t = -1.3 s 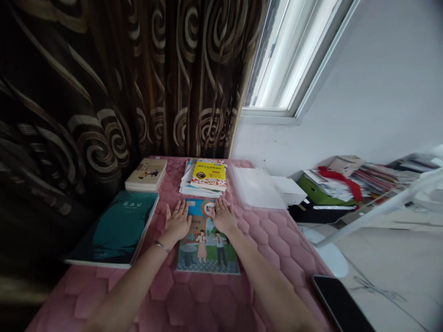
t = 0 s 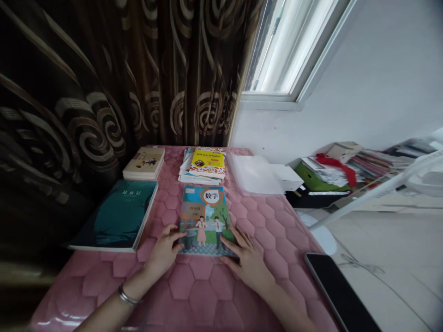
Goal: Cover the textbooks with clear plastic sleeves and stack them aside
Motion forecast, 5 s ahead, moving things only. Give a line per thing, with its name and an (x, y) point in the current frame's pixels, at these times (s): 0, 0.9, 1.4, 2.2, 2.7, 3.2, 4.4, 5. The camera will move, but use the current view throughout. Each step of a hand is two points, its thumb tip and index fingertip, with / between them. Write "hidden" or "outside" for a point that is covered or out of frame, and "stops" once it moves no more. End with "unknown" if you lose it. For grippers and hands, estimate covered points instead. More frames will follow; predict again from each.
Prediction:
blue illustrated math textbook: (205, 219) (205, 218) (205, 218) (206, 219) (204, 215) (205, 204) stops
left hand: (178, 243)/(186, 235) (186, 252)/(186, 250) (178, 254)/(182, 251) unknown
right hand: (223, 256)/(220, 238) (220, 253)/(217, 253) (235, 255)/(231, 252) (207, 194)/(209, 187) (233, 206)/(236, 211) (236, 209)/(239, 210) (205, 226)/(204, 225) (223, 223)/(223, 225)

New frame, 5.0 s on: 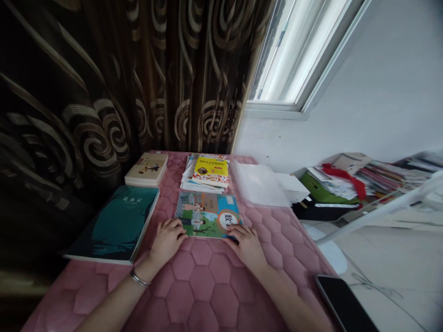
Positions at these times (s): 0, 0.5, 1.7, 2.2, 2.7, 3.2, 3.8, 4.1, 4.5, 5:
left hand: (185, 235)/(185, 236) (173, 233)/(180, 232) (174, 234)/(180, 226) (172, 233)/(179, 228) (189, 239)/(193, 232) (192, 236)/(197, 233) (173, 233)/(177, 229) (170, 233)/(177, 230) (205, 233)/(207, 231) (199, 241)/(201, 240)
right hand: (226, 236)/(226, 237) (245, 238)/(235, 236) (242, 238)/(238, 234) (244, 238)/(237, 234) (226, 241)/(226, 234) (219, 237)/(219, 231) (248, 238)/(242, 234) (248, 239)/(241, 236) (224, 208)/(220, 205) (224, 210)/(224, 208)

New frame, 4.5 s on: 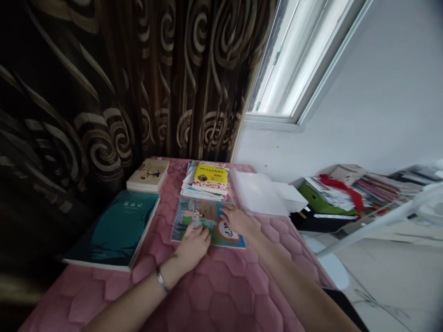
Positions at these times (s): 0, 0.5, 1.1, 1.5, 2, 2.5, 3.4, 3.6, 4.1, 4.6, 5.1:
blue illustrated math textbook: (208, 221) (206, 229) stops
left hand: (204, 240)/(206, 238) (198, 248)/(201, 247) (175, 227)/(183, 226) (181, 223)/(186, 219) (181, 226)/(186, 227) (180, 239)/(183, 242) (176, 266)/(179, 266) (174, 267)/(178, 265) (186, 271)/(191, 267) (193, 268)/(196, 270) (182, 270)/(185, 268)
right hand: (223, 216)/(219, 212) (223, 217)/(224, 216) (225, 231)/(228, 236) (228, 229)/(224, 227) (232, 234)/(225, 228) (227, 252)/(219, 249) (232, 272)/(230, 270) (236, 273)/(234, 272) (225, 277)/(222, 272) (211, 270)/(212, 271) (231, 272)/(229, 273)

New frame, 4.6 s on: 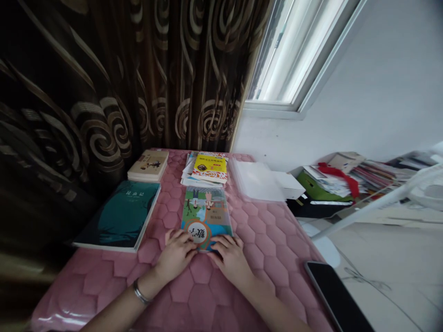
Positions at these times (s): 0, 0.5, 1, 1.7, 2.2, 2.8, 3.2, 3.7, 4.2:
blue illustrated math textbook: (206, 218) (205, 217) (207, 218) (212, 215) (208, 207) stops
left hand: (194, 249)/(197, 251) (184, 251)/(187, 249) (203, 254)/(208, 246) (178, 211)/(185, 209) (176, 198)/(182, 199) (197, 226)/(200, 226) (194, 227)/(197, 227) (172, 224)/(177, 225) (201, 227)/(205, 229)
right hand: (211, 250)/(212, 252) (229, 251)/(228, 252) (207, 193)/(208, 190) (240, 211)/(244, 219) (237, 210)/(239, 218) (210, 224)/(208, 225) (210, 227)/(210, 228) (242, 227)/(239, 228) (206, 227)/(207, 228)

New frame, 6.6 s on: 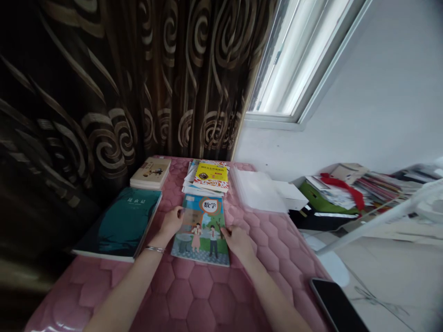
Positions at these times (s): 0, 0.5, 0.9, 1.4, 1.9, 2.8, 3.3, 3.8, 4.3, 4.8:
left hand: (180, 215)/(184, 211) (180, 217)/(177, 210) (201, 228)/(206, 218) (183, 222)/(182, 212) (183, 217)/(178, 218) (191, 208)/(190, 214) (192, 208)/(190, 214) (218, 243)/(219, 237) (226, 258)/(224, 246) (218, 246)/(221, 241)
right hand: (224, 229)/(226, 235) (225, 224)/(226, 233) (224, 224)/(226, 231) (225, 224)/(226, 230) (226, 224)/(225, 231) (226, 213)/(222, 217) unknown

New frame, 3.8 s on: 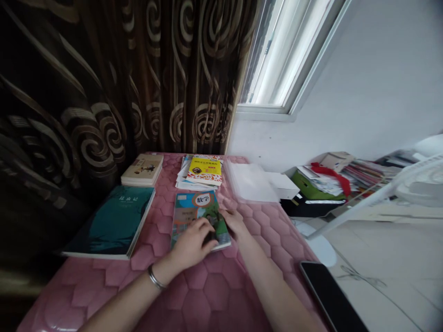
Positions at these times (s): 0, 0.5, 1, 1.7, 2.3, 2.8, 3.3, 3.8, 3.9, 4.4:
left hand: (211, 236)/(212, 230) (219, 249)/(217, 238) (210, 238)/(214, 233) (209, 236)/(215, 237) (208, 235)/(213, 237) (209, 237)/(214, 237) (206, 242)/(212, 225) (208, 240)/(210, 227) (207, 239)/(211, 227) (207, 237)/(213, 231)
right hand: (217, 208)/(213, 212) (225, 224)/(217, 222) (221, 236)/(219, 222) (215, 236)/(218, 230) (218, 237)/(216, 231) (220, 241)/(213, 233) (220, 241)/(213, 237) stops

